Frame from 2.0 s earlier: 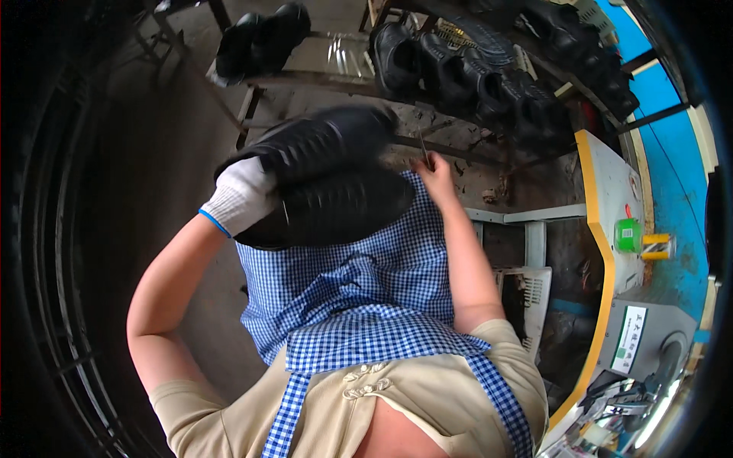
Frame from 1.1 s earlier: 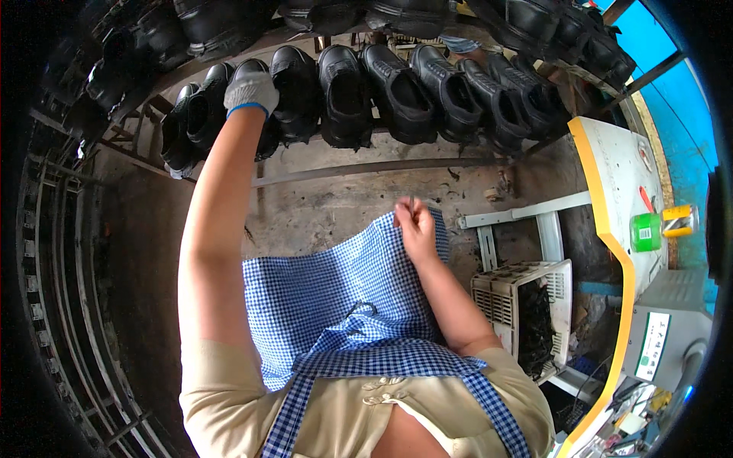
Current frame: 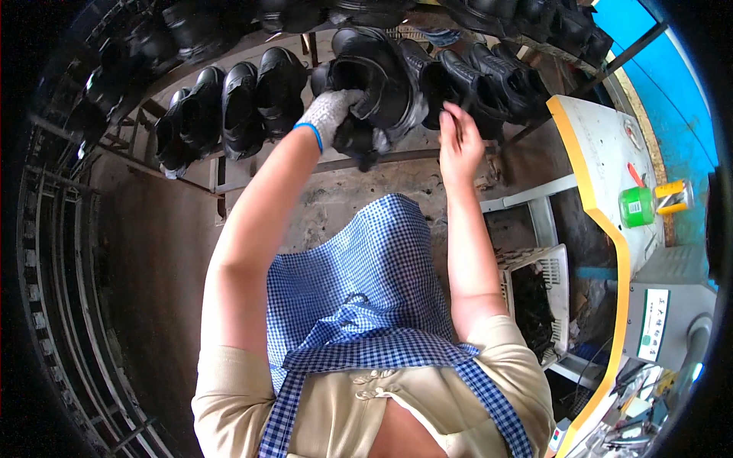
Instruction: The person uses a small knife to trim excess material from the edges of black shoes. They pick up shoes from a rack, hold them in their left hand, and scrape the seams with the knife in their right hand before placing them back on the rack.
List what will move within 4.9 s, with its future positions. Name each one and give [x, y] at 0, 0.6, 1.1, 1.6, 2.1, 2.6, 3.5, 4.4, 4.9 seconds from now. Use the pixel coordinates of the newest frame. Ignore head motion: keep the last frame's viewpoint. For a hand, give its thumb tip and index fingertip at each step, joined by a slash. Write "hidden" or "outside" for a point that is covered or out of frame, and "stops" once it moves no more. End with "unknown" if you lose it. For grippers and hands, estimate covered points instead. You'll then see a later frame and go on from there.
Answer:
small yellow-handled knife: [400, 151] [385, 241] [374, 272] [397, 302] [408, 300] [312, 274] [370, 291] [326, 252] [344, 301]
pair of black shoes: [366, 92] [312, 170] [320, 210] [329, 229] [277, 217] [279, 236] [297, 230] [267, 274] [286, 280]
left hand: [355, 93]/[363, 98] [325, 162]/[357, 158] [337, 209]/[358, 204] [334, 220]/[351, 214] [276, 208]/[292, 193] [298, 225]/[316, 212] [293, 240]/[307, 229] [254, 317]/[246, 293] [265, 323]/[264, 299]
right hand: [435, 119]/[440, 107] [403, 216]/[374, 207] [393, 260]/[389, 252] [399, 279]/[405, 275] [395, 307]/[403, 295] [326, 236]/[304, 234] [382, 262]/[380, 260] [327, 247]/[298, 242] [364, 286]/[355, 273]

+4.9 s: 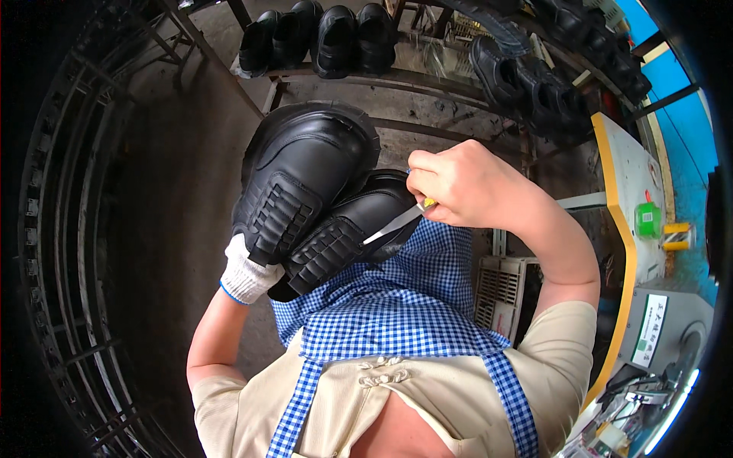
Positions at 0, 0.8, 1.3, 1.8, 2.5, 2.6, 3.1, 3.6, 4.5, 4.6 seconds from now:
small yellow-handled knife: [404, 219] [410, 216] [394, 188] [393, 199] [492, 183] [486, 183] [518, 167] [542, 136] [568, 150] [572, 154]
pair of black shoes: [326, 200] [322, 208] [341, 217] [340, 224] [412, 150] [435, 119] [426, 51] [441, 55] stops
pair of black shoes: [512, 80] [512, 80] [512, 80] [512, 80] [512, 80] [512, 80] [512, 80] [508, 90] [529, 104] [533, 105]
left hand: [287, 242]/[297, 214] [276, 245]/[286, 219] [294, 258]/[314, 226] [294, 254]/[321, 224] [363, 179]/[369, 155] [405, 129]/[390, 128] [427, 53]/[411, 53] [513, 73]/[492, 71] [515, 98]/[516, 101] [522, 99]/[523, 103]
right hand: [428, 208]/[427, 189] [423, 205]/[414, 193] [407, 169]/[394, 156] [415, 188]/[418, 171] [469, 190]/[470, 187] [469, 187]/[470, 182] [507, 171]/[509, 167] [540, 134]/[531, 137] [554, 147]/[564, 140] [559, 150]/[572, 143]

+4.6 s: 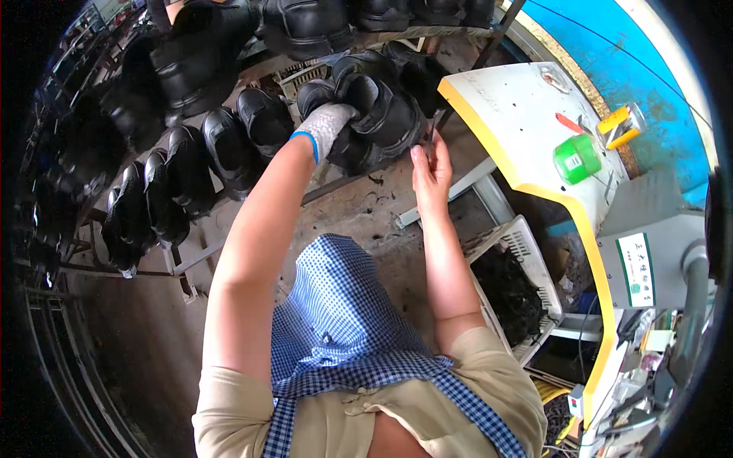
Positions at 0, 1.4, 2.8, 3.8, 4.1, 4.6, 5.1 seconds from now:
small yellow-handled knife: [432, 137] [279, 282] [287, 326] [325, 313] [367, 244] [273, 297] [291, 352]
pair of black shoes: [365, 112] [247, 250] [226, 284] [238, 278] [222, 279] [237, 321] [254, 328]
left hand: [354, 112]/[360, 113] [252, 261]/[258, 251] [238, 285]/[245, 273] [238, 286]/[246, 274] [223, 311]/[222, 300] [219, 354]/[218, 337] [249, 374]/[236, 353]
right hand: [413, 146]/[427, 124] [305, 259]/[287, 259] [292, 308]/[267, 310] [323, 305]/[319, 304] [353, 254]/[353, 250] [274, 303]/[252, 299] [302, 336]/[289, 333]

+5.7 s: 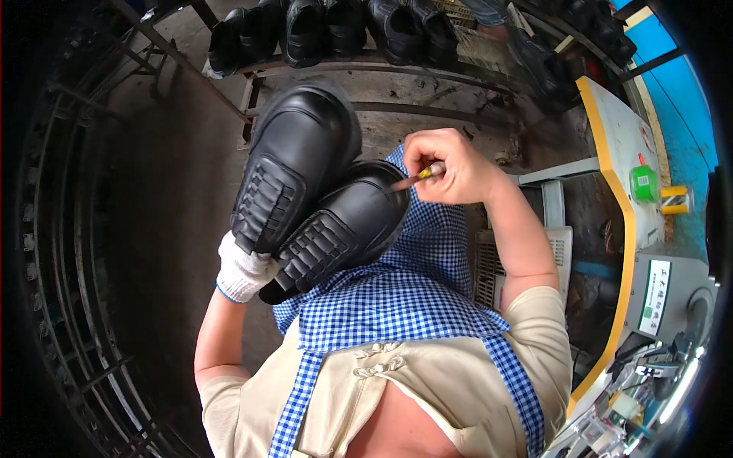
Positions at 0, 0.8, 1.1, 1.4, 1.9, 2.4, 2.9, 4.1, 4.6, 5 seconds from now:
small yellow-handled knife: [415, 179] [400, 162] [399, 172] [410, 174] [468, 178] [506, 178] hidden [548, 85] [548, 182] [455, 200]
pair of black shoes: [321, 195] [340, 206] [342, 207] [346, 212] [361, 212] [403, 153] [510, 78] [488, 46] stops
pair of black shoes: [541, 69] [541, 69] [541, 69] [541, 69] [541, 69] [541, 69] [541, 69] [533, 73] [535, 152] [419, 159]
left hand: [275, 245]/[282, 213] [288, 251]/[306, 218] [296, 250]/[313, 218] [290, 254]/[313, 224] [303, 249]/[323, 220] [343, 193]/[345, 170] [496, 85]/[478, 75] [397, 179]/[404, 172] [435, 177]/[437, 171] [420, 256]/[430, 223]
right hand: [418, 183]/[418, 174] [420, 153]/[410, 137] [432, 158]/[431, 145] [437, 166]/[441, 154] [459, 189]/[466, 180] [493, 184]/[496, 182] [493, 137]/[525, 129] [546, 91]/[550, 90] [542, 182]/[545, 179] [457, 210]/[460, 206]

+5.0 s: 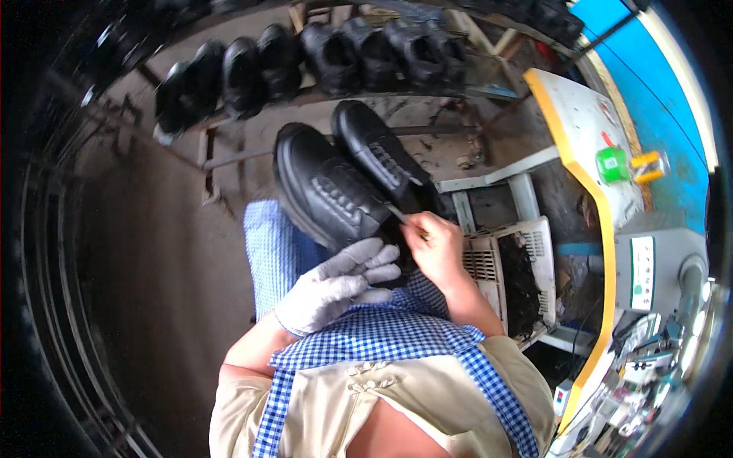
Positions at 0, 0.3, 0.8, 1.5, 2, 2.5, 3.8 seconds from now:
small yellow-handled knife: [403, 218] [311, 291] [338, 224] [355, 216] [346, 241] [288, 250] [342, 226]
pair of black shoes: [355, 189] [273, 258] [285, 249] [268, 252] [277, 282] [264, 287] [251, 267]
left hand: [361, 282]/[376, 246] [297, 303]/[297, 286] [338, 272]/[305, 269] [247, 285]/[242, 264] [230, 301]/[242, 285] [214, 304]/[228, 284] [199, 304]/[207, 283]
right hand: [406, 227]/[408, 223] [320, 290]/[315, 281] [335, 237]/[329, 228] [336, 232]/[329, 210] [327, 266]/[318, 250] [292, 251]/[271, 245] [333, 234]/[341, 225]

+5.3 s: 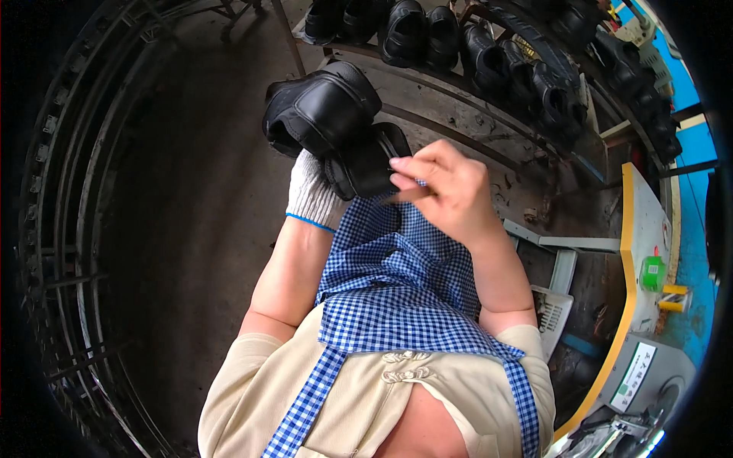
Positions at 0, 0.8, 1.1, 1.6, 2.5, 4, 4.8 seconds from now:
small yellow-handled knife: [407, 196] [391, 206] [397, 196] [385, 190] [369, 188] [396, 153] [412, 138]
pair of black shoes: [338, 128] [339, 135] [340, 134] [333, 129] [308, 122] [297, 123] [299, 131]
left hand: [328, 122]/[348, 116] [334, 134]/[346, 125] [333, 131]/[347, 123] [325, 130]/[338, 123] [300, 127]/[311, 118] [293, 123]/[304, 106] [286, 144]/[300, 122]
right hand: [399, 177]/[397, 158] [406, 179]/[412, 173] [410, 177]/[413, 168] [412, 169]/[414, 165] [388, 164]/[378, 151] [373, 154]/[375, 170] [397, 146]/[398, 171]

